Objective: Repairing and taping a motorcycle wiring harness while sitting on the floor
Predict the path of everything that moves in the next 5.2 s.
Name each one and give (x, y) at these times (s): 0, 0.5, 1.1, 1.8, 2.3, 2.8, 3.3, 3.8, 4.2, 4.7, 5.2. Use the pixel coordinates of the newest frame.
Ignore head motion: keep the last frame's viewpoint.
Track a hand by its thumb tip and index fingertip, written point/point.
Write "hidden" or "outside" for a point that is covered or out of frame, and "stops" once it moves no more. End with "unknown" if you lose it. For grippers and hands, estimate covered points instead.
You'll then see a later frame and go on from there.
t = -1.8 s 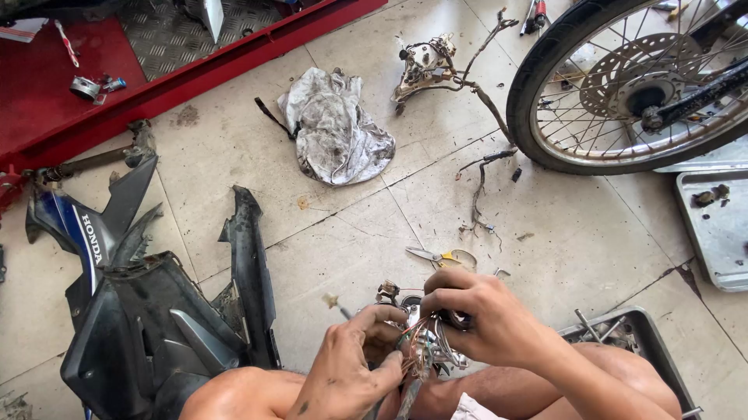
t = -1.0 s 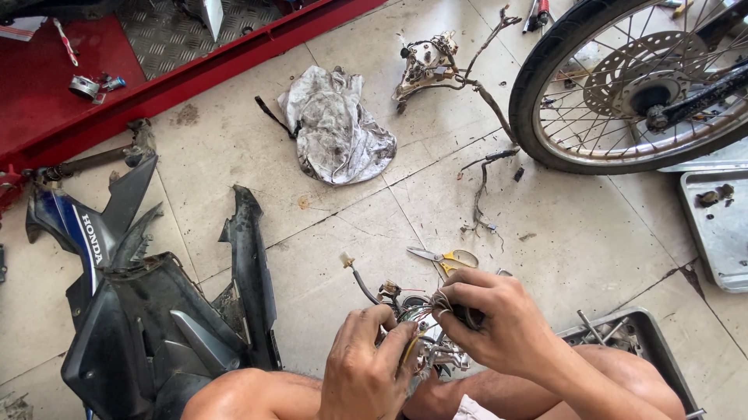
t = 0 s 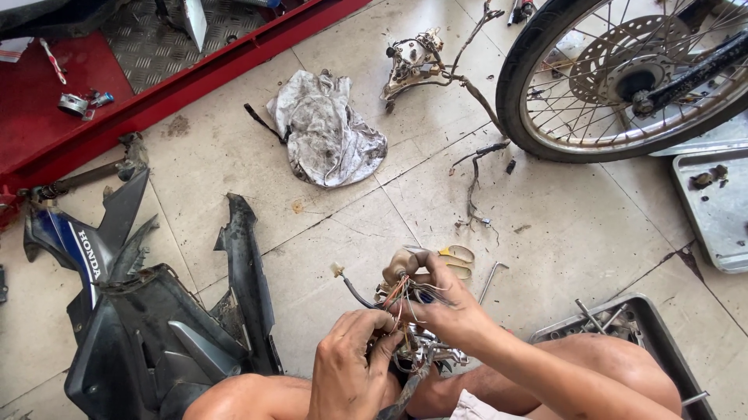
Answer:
wiring harness with multicolored wires and beige connector boot: (403, 315) (397, 314) (377, 321) (385, 312) (382, 313) (383, 319) (377, 322) (394, 316) (396, 309) (390, 317) (388, 316)
roll of black electrical tape: hidden hidden hidden (420, 312) (426, 307) (424, 310) (420, 318) (427, 313) (433, 309) (439, 305) (441, 318)
left hand: (395, 343)/(393, 331) (379, 329)/(376, 327) (367, 325)/(369, 321) (378, 335)/(383, 305) (359, 305)/(356, 282) (375, 324)/(377, 290) (377, 318)/(355, 271) (396, 327)/(395, 318) (395, 321)/(401, 294) (377, 315)/(382, 297) (374, 311)/(376, 284)
right hand: (391, 307)/(399, 270) (406, 283)/(412, 275) (392, 339)/(378, 329) (382, 320)/(382, 304) (394, 318)/(386, 309) (395, 322)/(390, 315) (397, 330)/(385, 323) (392, 332)/(394, 321) (391, 324)/(388, 319) (403, 313)/(403, 309) (404, 306)/(416, 291)

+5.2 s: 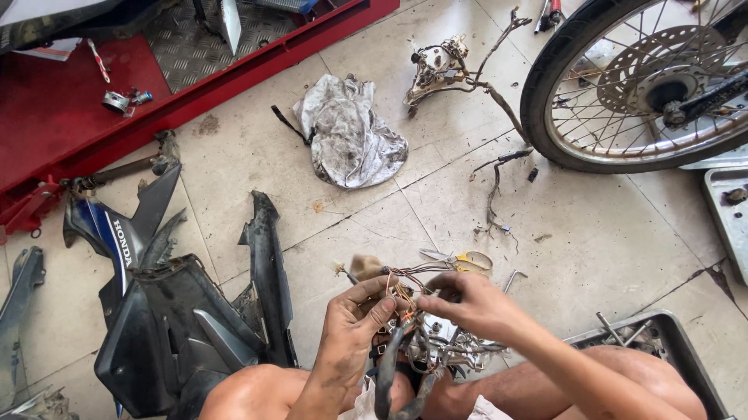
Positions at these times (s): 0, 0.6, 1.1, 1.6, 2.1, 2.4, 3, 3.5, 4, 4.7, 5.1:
wiring harness with multicolored wires and beige connector boot: (404, 313) (408, 320) (409, 314) (402, 303) (406, 314) (407, 321) (411, 326) (411, 329) (406, 325) stops
roll of black electrical tape: (457, 317) (460, 334) (461, 308) (421, 325) (427, 294) (424, 298) (432, 298) (430, 306) (431, 307) (429, 305) (416, 289)
left hand: (392, 305)/(396, 279) (400, 310)/(405, 290) (388, 299)/(395, 279) (397, 308)/(409, 282) (399, 305)/(393, 281) (410, 312)/(399, 288) (414, 319)/(413, 301) (408, 317)/(411, 322) (391, 309)/(399, 288) (407, 319)/(407, 292) (405, 321)/(388, 267)
right hand: (420, 304)/(432, 292) (448, 354)/(409, 301) (434, 328)/(418, 296) (430, 363)/(412, 291) (436, 315)/(425, 281) (428, 323)/(421, 287) (426, 325)/(423, 288) (427, 335)/(423, 294) (427, 329)/(427, 290) (423, 332)/(427, 296) (416, 323)/(413, 308)

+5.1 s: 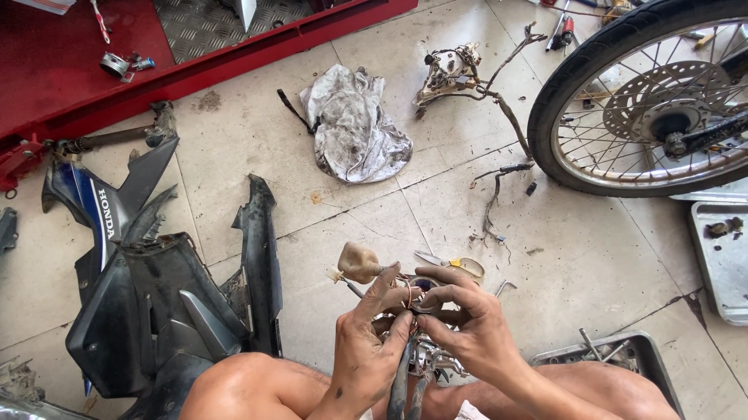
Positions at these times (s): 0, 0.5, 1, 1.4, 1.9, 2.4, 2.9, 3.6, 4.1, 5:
wiring harness with multicolored wires and beige connector boot: (414, 320) (411, 326) (407, 333) (411, 327) (419, 326) (410, 326) (416, 328) (415, 332) (410, 331) (412, 351)
roll of black electrical tape: (422, 288) (412, 295) (401, 298) (396, 309) (400, 322) (427, 332) (445, 347) (438, 346) (436, 331) (416, 321)
left hand: (410, 320)/(398, 263) (414, 323)/(410, 275) (406, 327)/(392, 297) (406, 327)/(394, 302) (402, 341)/(400, 277) (399, 315)/(397, 310) (420, 341)/(427, 325) (416, 343)/(424, 321) (405, 345)/(415, 321) (419, 351)/(415, 330)
right hand: (419, 323)/(418, 307) (420, 323)/(412, 308) (412, 338)/(410, 312) (417, 338)/(410, 310) (421, 333)/(419, 303) (426, 335)/(428, 305) (439, 345)/(441, 317) (420, 397)/(422, 329) (424, 363)/(424, 320) (424, 354)/(419, 298)

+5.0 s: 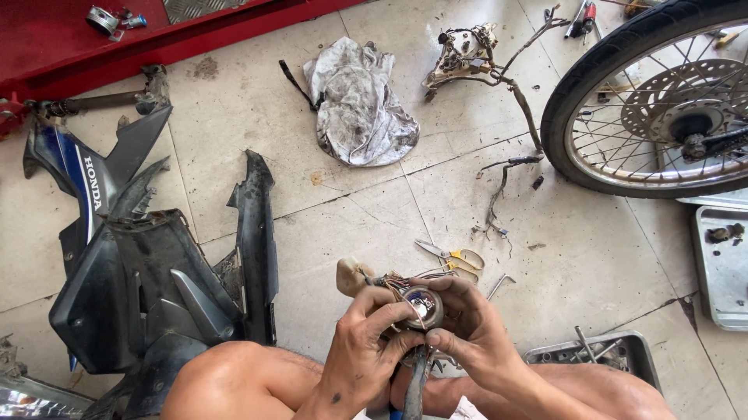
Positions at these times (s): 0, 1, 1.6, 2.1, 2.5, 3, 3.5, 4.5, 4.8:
wiring harness with multicolored wires and beige connector boot: (416, 338) (427, 356) (443, 380) (430, 386) (424, 388) (415, 387) (411, 389) (415, 394) (418, 395)
roll of black electrical tape: (421, 308) (407, 359) (446, 412) outside (453, 417) (443, 398) (424, 380) (426, 372) (422, 369)
left hand: (423, 339)/(419, 317) (439, 392)/(409, 385) outside/(416, 382) (428, 411)/(440, 392) outside/(431, 408) (426, 414)/(422, 379) (422, 408)/(410, 377) (417, 392)/(412, 366) (416, 391)/(417, 367)
right hand: (429, 343)/(425, 285) (436, 380)/(437, 362) (446, 409)/(458, 389) (439, 413)/(455, 399) (442, 402)/(448, 390) (428, 403)/(441, 376) (420, 405)/(415, 384) (424, 400)/(426, 381) (427, 394)/(423, 377)

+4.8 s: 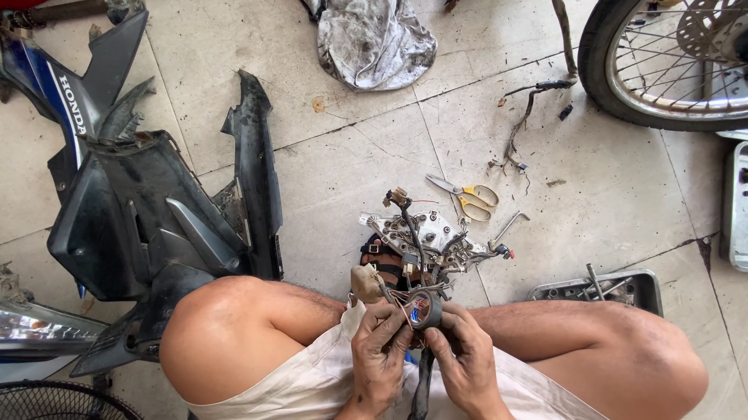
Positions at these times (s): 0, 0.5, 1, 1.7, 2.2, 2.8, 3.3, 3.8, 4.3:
roll of black electrical tape: (422, 309) (415, 314) (408, 317) (398, 332) (419, 341) (438, 360) (439, 351) (428, 327) (420, 323)
left hand: (414, 329)/(417, 308) (410, 336)/(410, 325) (407, 341)/(402, 332) (422, 332)/(399, 334) (388, 344)/(402, 328) (418, 365)/(425, 347) (420, 361)/(423, 335) (427, 355)/(425, 328) (425, 344)/(414, 327)
right hand: (426, 333)/(422, 316) (420, 348)/(432, 333) (417, 347)/(423, 333) (423, 338)/(426, 330) (422, 345)/(430, 320) (425, 351)/(426, 331) (428, 342)/(428, 329) (429, 344)/(439, 302) (435, 345)/(445, 314)

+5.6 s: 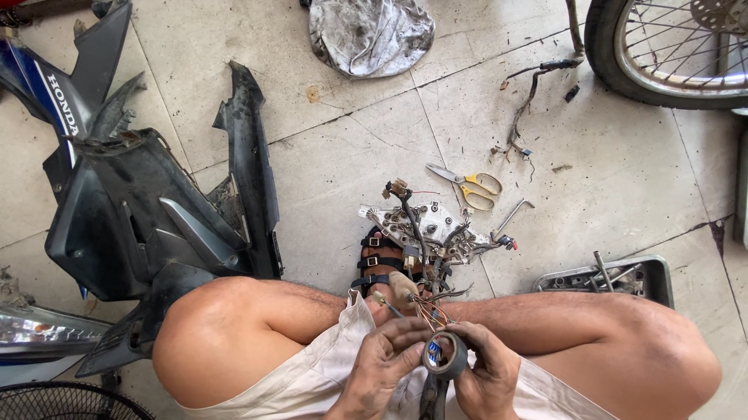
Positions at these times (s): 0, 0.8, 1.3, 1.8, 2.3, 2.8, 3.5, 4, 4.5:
wiring harness with multicolored wires and beige connector boot: (430, 324) (425, 331) (423, 328) (408, 327) (409, 330) (413, 334) (419, 326) (424, 324) (418, 319)
roll of black electrical tape: (444, 355) (455, 358) (446, 340) (426, 319) (423, 311) (413, 317) (395, 328) (399, 335) (408, 343)
left hand: (425, 356)/(427, 326) (435, 370)/(433, 349) (426, 358)/(428, 331) (412, 345)/(410, 310) (419, 347)/(408, 306) (419, 352)/(413, 316) (426, 360)/(400, 345) (415, 358)/(403, 340) (435, 375)/(418, 325)
right hand: (438, 349)/(447, 328) (443, 345)/(443, 339) (435, 337)/(443, 316) (424, 349)/(435, 297) (425, 343)/(443, 300) (429, 334)/(426, 295) (418, 349)/(419, 340) (424, 344)/(426, 336) (420, 361)/(422, 323)

